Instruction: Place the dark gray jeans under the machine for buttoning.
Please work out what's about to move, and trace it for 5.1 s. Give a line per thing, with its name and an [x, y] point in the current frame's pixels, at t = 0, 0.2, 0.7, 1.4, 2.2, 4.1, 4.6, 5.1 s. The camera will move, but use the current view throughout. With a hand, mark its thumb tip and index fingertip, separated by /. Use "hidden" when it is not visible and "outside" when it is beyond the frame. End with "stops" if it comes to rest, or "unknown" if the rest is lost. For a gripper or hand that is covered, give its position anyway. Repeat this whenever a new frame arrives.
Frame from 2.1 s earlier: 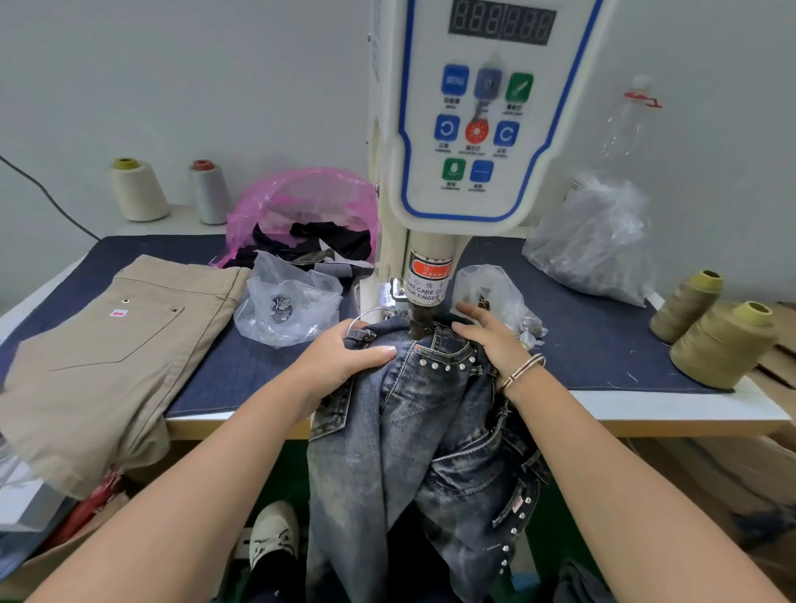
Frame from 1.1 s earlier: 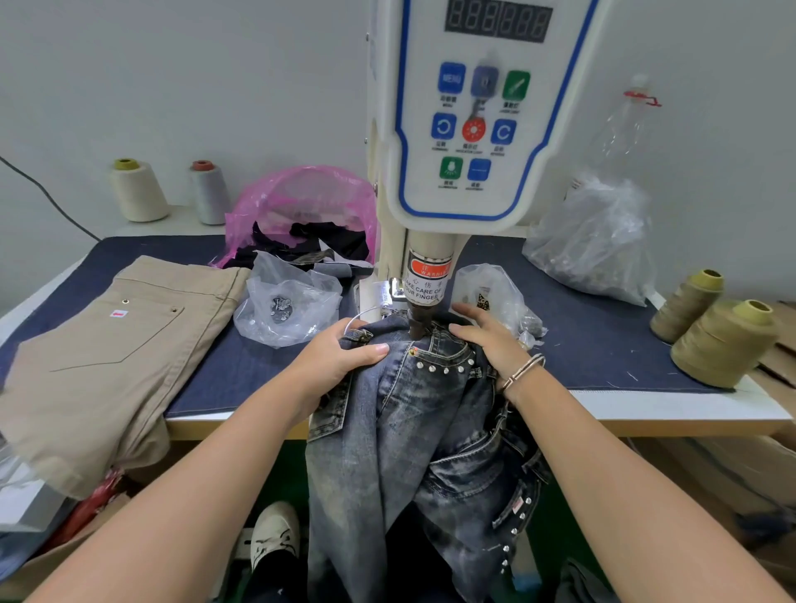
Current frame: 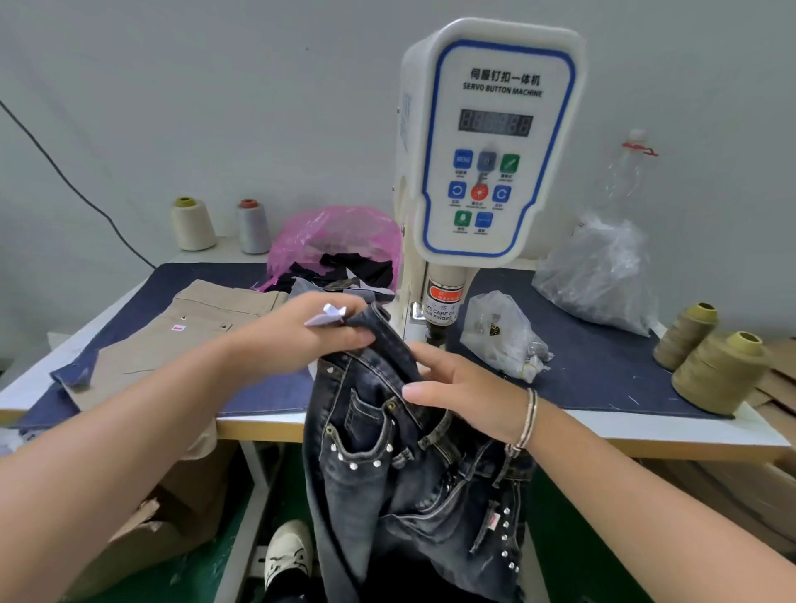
dark gray jeans: [410, 472] [390, 455] [361, 420] [256, 552] outside hidden hidden [96, 243]
left hand: [376, 336]/[368, 345] [319, 284]/[331, 279] [231, 225]/[254, 214] [373, 267]/[374, 245] [96, 112]/[142, 84] unknown
right hand: [396, 389]/[370, 358] [444, 400]/[424, 377] [508, 312]/[568, 325] [359, 239]/[348, 260] [266, 383]/[301, 306] unknown

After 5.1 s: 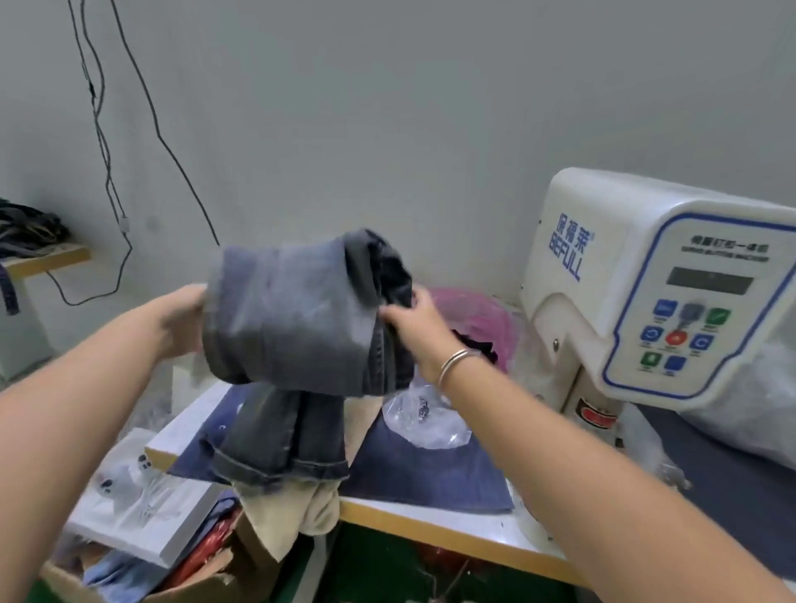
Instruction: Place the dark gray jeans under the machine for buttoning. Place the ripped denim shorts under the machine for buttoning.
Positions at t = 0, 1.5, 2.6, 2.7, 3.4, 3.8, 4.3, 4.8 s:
dark gray jeans: [305, 342] [332, 397] stops
ripped blue denim shorts: hidden hidden hidden hidden hidden [453, 534] [450, 543] [453, 553]

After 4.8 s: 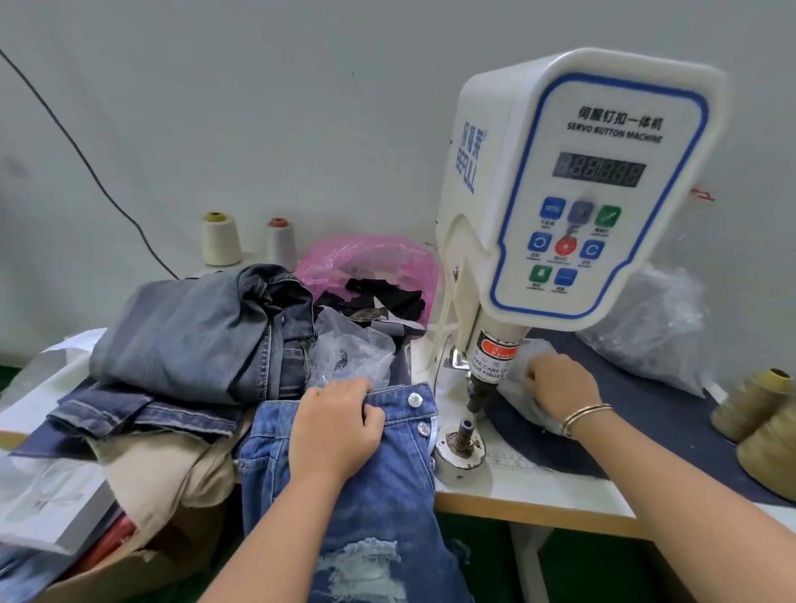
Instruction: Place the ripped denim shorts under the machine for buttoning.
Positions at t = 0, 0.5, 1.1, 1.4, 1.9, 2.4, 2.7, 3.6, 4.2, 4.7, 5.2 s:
ripped blue denim shorts: [361, 504] [350, 519] [351, 521] [353, 524] [351, 513] [351, 513] [350, 517] [348, 517] [351, 528] [339, 562] [463, 570]
left hand: [364, 406]/[361, 411] [370, 428]/[362, 430] [369, 424]/[362, 426] [369, 412]/[367, 432] [372, 408]/[365, 424] [370, 404]/[357, 425] [366, 413]/[355, 423] [353, 383]/[369, 373] [322, 525]/[300, 506] [373, 470]/[383, 477] [433, 464]/[425, 474]
right hand: [526, 392]/[536, 386] [470, 420]/[475, 424] [474, 423]/[462, 417] [358, 372]/[338, 369] [356, 356]/[350, 353] [347, 343]/[343, 349] [458, 435]/[458, 441] [451, 450]/[441, 444] [380, 471]/[365, 435] [399, 495]/[408, 497] [487, 451]/[488, 465]

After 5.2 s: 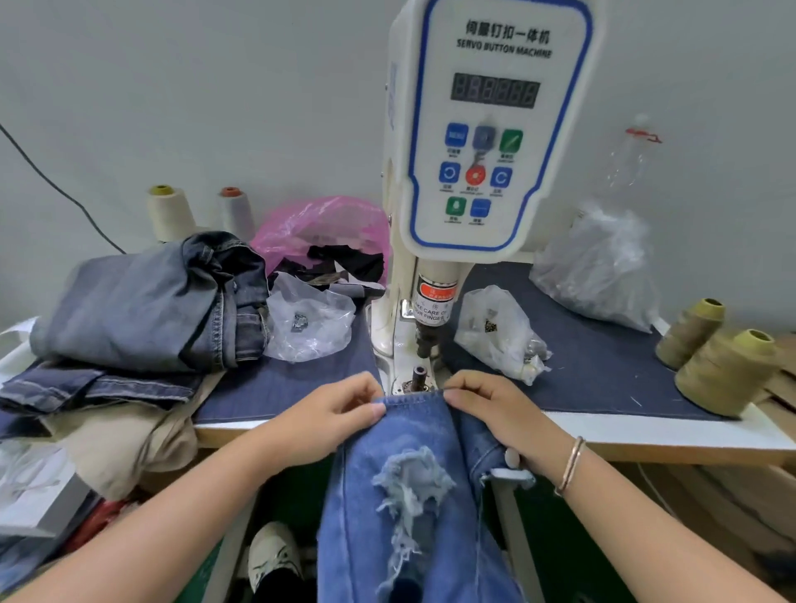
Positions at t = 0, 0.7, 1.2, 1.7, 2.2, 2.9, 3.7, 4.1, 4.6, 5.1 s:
ripped blue denim shorts: [417, 497] [390, 474] [396, 484] [346, 478] [342, 478] [345, 475] stops
left hand: [386, 408]/[378, 417] [393, 370]/[389, 378] [397, 374]/[387, 391] [343, 349]/[321, 374] [335, 352]/[319, 376] stops
right hand: [440, 392]/[439, 404] [440, 369]/[436, 379] [440, 387]/[440, 394] [504, 321]/[497, 335] [488, 341]/[489, 344] [502, 364]/[493, 354] [490, 333]/[488, 336] [458, 345]/[466, 352] [420, 359]/[422, 369] [427, 357]/[418, 362]

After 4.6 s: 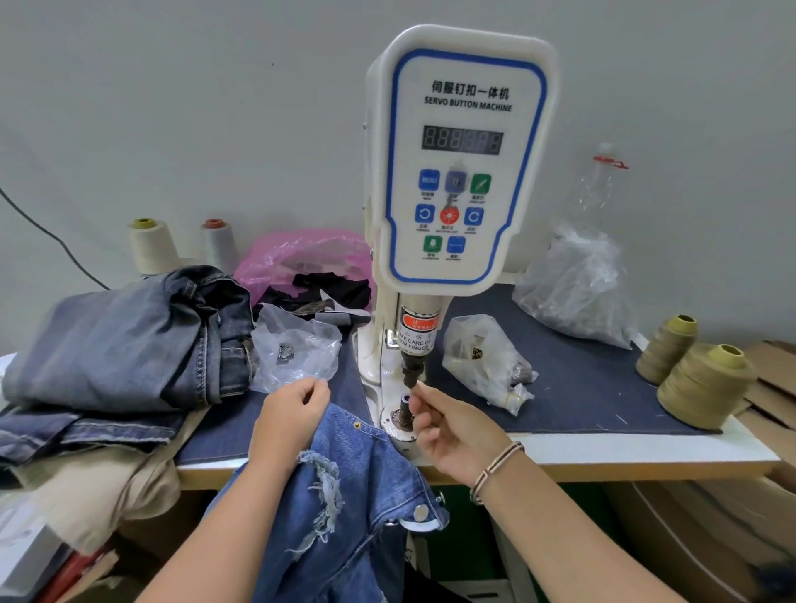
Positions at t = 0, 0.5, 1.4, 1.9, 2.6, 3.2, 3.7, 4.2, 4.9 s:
ripped blue denim shorts: [338, 507] [336, 507] [319, 511] stops
left hand: [319, 384]/[311, 410] [321, 382]/[307, 410] [307, 404]/[309, 409] [306, 406]/[308, 411] [310, 405]/[311, 413] [311, 404]/[314, 414] [312, 404]/[315, 414] [313, 405]/[316, 413] [321, 405]/[318, 420]
right hand: [406, 388]/[409, 398] [412, 386]/[403, 391] [294, 358]/[291, 357] [305, 346]/[299, 347] [303, 346]/[296, 356] [302, 347]/[296, 349] [299, 352]/[290, 347] [293, 354]/[289, 352] [304, 358]/[297, 360]

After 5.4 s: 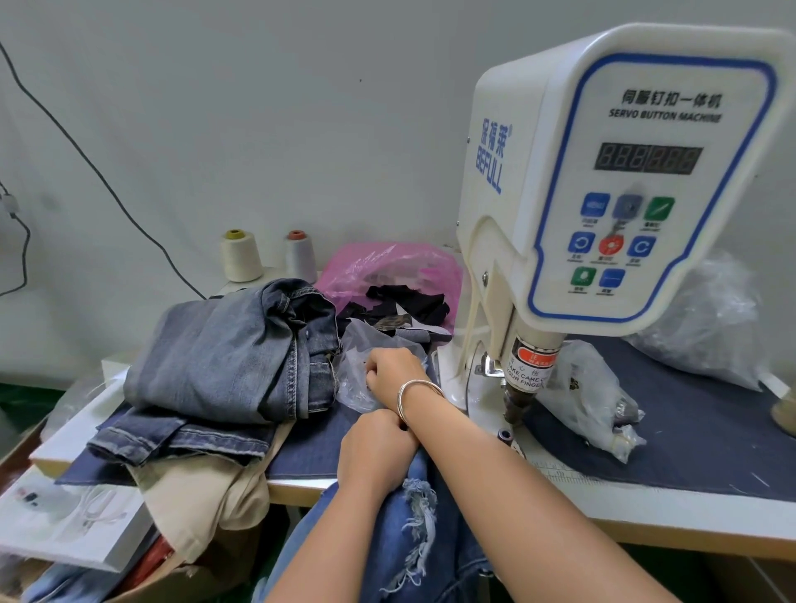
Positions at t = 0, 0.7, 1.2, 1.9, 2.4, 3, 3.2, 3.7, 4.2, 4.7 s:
small metal rivet: hidden hidden hidden hidden [396, 398] [403, 404] [404, 404] [429, 430] [504, 432] [503, 432]
left hand: [406, 425]/[401, 444] [416, 420]/[407, 443] [416, 417]/[403, 444] [389, 394]/[394, 411] [383, 399]/[388, 421] [393, 403]/[393, 430] [394, 403]/[393, 430] [394, 406]/[411, 419] [390, 405]/[408, 422] [393, 401]/[412, 415]
right hand: [379, 370]/[372, 376] [376, 369]/[367, 368] [378, 370]/[365, 367] [411, 397]/[410, 382] [400, 397]/[401, 393] [407, 407]/[405, 406] [410, 407]/[405, 408] [433, 429]/[428, 434] [504, 432]/[510, 436] [515, 434]/[503, 422]

